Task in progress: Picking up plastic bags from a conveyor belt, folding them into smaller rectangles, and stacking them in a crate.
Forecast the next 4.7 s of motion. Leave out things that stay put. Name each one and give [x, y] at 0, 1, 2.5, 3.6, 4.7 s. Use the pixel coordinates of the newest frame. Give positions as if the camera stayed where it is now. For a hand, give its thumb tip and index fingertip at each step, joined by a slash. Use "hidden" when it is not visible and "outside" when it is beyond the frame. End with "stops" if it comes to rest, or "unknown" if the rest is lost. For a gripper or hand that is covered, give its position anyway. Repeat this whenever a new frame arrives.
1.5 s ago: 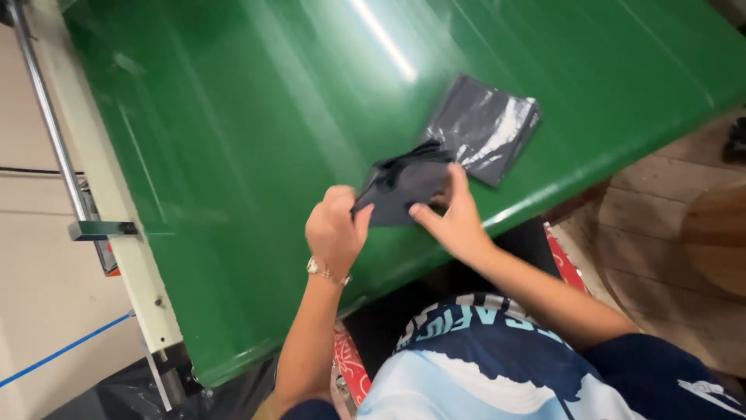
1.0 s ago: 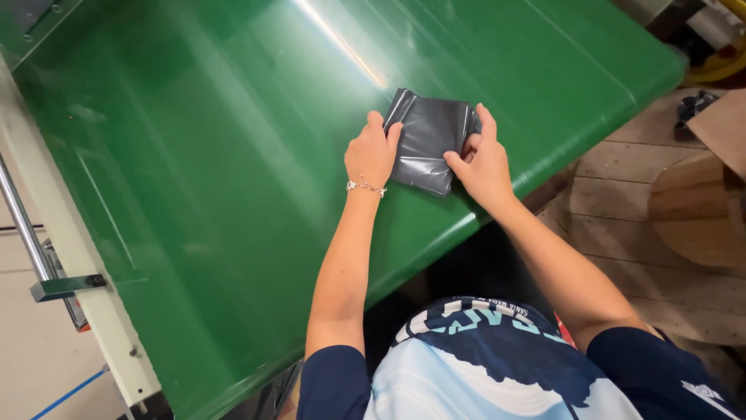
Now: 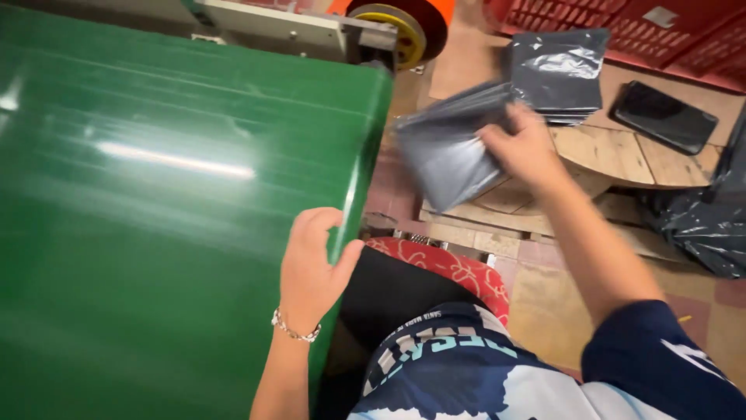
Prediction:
folded black plastic bag: [455, 145] [559, 63] hidden hidden hidden
stack of folded black bags: [557, 75] [559, 69] [745, 76] outside outside
left hand: [359, 240]/[341, 220] [542, 71]/[500, 92] outside outside [553, 107]/[548, 36]
right hand: [483, 129]/[484, 115] [572, 60]/[585, 73] outside outside outside

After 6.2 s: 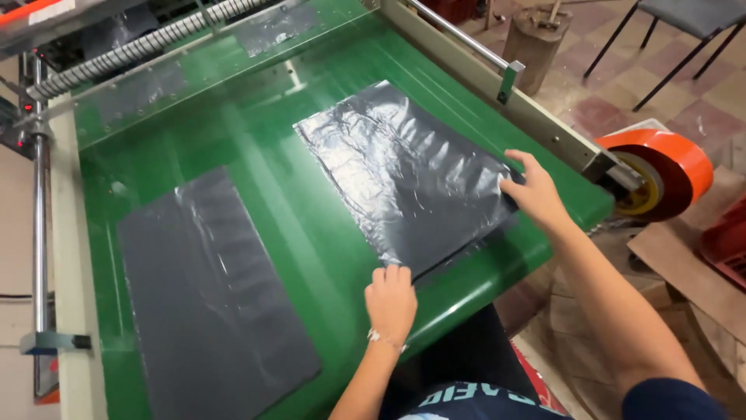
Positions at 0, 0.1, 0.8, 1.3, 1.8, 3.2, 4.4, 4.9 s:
black plastic bag: [404, 181] [409, 191] [417, 202] [414, 193] [404, 179] [407, 194] stops
left hand: [411, 291]/[405, 280] [396, 307]/[394, 290] [401, 212]/[398, 197] [414, 143]/[422, 142] [399, 108]/[401, 113] [389, 311]/[391, 292] [365, 162]/[364, 162] [380, 185]/[381, 176]
right hand: [505, 186]/[507, 153] [511, 207]/[506, 197] [510, 239]/[520, 225] [502, 212]/[498, 200] [486, 192]/[489, 176] [522, 230]/[503, 227] [425, 150]/[434, 128] [428, 145]/[427, 138]

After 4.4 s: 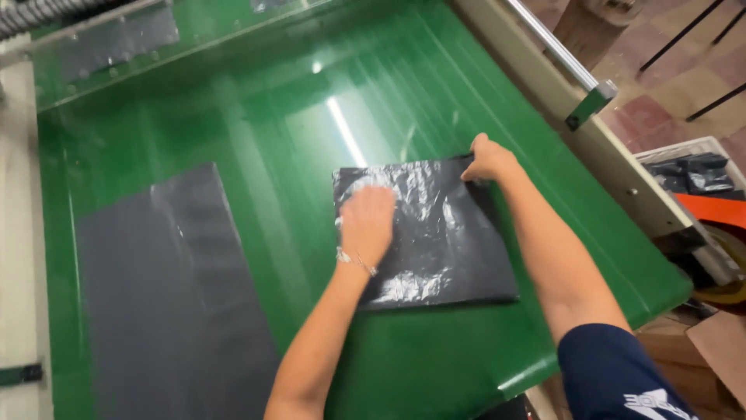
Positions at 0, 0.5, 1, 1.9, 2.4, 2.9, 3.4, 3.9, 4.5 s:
black plastic bag: [425, 233] [427, 241] [421, 270] [430, 270] [442, 286] [443, 278] stops
black plastic bag: [175, 303] [175, 303] [175, 303] [175, 303] [175, 303] [175, 303] [175, 303] [196, 307] [262, 350]
left hand: [386, 202]/[385, 200] [400, 227]/[403, 214] [343, 254]/[330, 241] [370, 308]/[361, 312] [399, 261]/[401, 272] [402, 317]/[369, 297] outside outside outside
right hand: [462, 181]/[476, 153] [470, 187]/[470, 179] [501, 288]/[494, 285] [397, 317]/[394, 278] [469, 301]/[460, 297] [478, 349]/[486, 331] outside/[266, 395] outside outside

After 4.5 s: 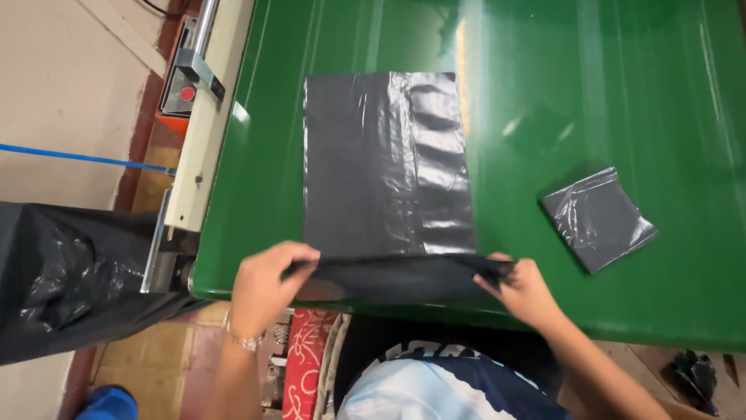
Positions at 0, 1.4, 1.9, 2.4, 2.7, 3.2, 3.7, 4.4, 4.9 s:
black plastic bag: [388, 192] [381, 145] [379, 172] [421, 192] [430, 185] [515, 209] [640, 215] [706, 264] outside
left hand: [312, 267]/[318, 260] [285, 92]/[333, 116] [327, 200]/[305, 165] [390, 241]/[371, 240] [394, 147]/[388, 165] [494, 184]/[486, 177] [600, 181]/[581, 176] [643, 230]/[658, 214] [557, 258]/[565, 253]
right hand: [476, 282]/[478, 281] [431, 98]/[432, 89] [444, 201]/[441, 192] [382, 246]/[383, 234] [444, 209]/[436, 205] [518, 234]/[546, 216] [627, 234]/[676, 221] [675, 255]/outside outside

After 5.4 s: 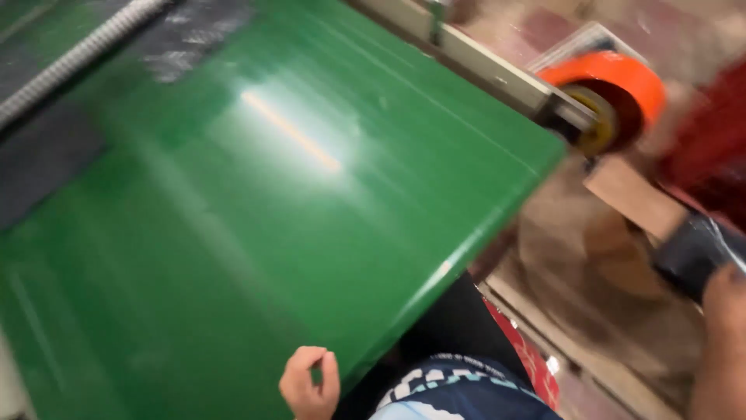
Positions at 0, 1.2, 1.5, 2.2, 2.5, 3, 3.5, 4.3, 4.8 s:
black plastic bag: [699, 257] hidden hidden [687, 272] stops
black plastic bag: [196, 35] [328, 171] [319, 180] [318, 169] [330, 186] [307, 284] [319, 243] [318, 243] [311, 265]
left hand: [325, 354]/[322, 353] [409, 323]/[388, 292] [413, 312]/[383, 290] [417, 276]/[383, 268] [356, 294]/[348, 277] [278, 332]/[268, 341] [237, 248]/[232, 255] [232, 241]/[213, 243] [210, 269]/[271, 248]
right hand: [727, 277]/[736, 257] [428, 179]/[454, 166] [427, 176]/[456, 149] [422, 145]/[424, 117] [446, 167]/[424, 159] [426, 242]/[418, 246] [348, 182]/[365, 172] [335, 171]/[335, 142] [337, 188]/[334, 176]

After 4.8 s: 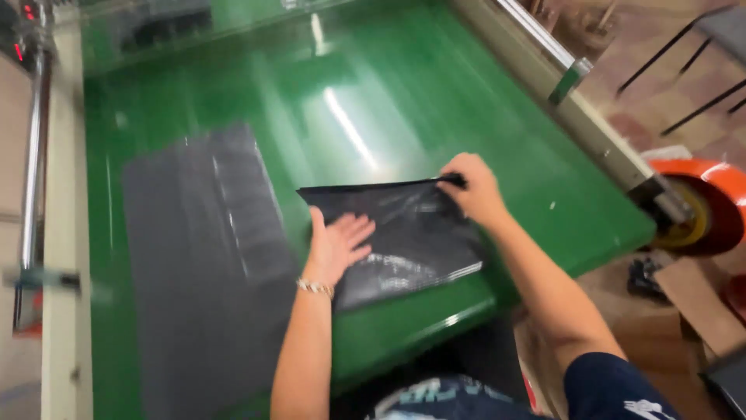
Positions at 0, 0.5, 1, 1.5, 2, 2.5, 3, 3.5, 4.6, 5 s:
black plastic bag: [399, 239] [400, 253] [410, 253] [418, 256] [451, 254] [452, 258] [446, 253] stops
black plastic bag: [210, 278] [210, 278] [210, 278] [210, 278] [210, 278] [210, 278] [210, 278] [210, 278] [210, 295] [147, 342]
left hand: [310, 207]/[357, 214] [332, 251]/[314, 242] [410, 261]/[398, 225] [367, 303]/[367, 311] [400, 223]/[417, 266] [419, 241]/[407, 250] [338, 352]/[292, 313] [326, 377]/[290, 336] outside/[185, 383] [203, 396]/[201, 384]
right hand: [441, 184]/[444, 173] [475, 258]/[471, 254] [381, 266]/[387, 220] [397, 324]/[384, 267] [454, 301]/[444, 312] [476, 273]/[464, 276] [364, 345]/[344, 326] [319, 322]/[303, 312] [313, 327]/[291, 330] [369, 328]/[363, 325]

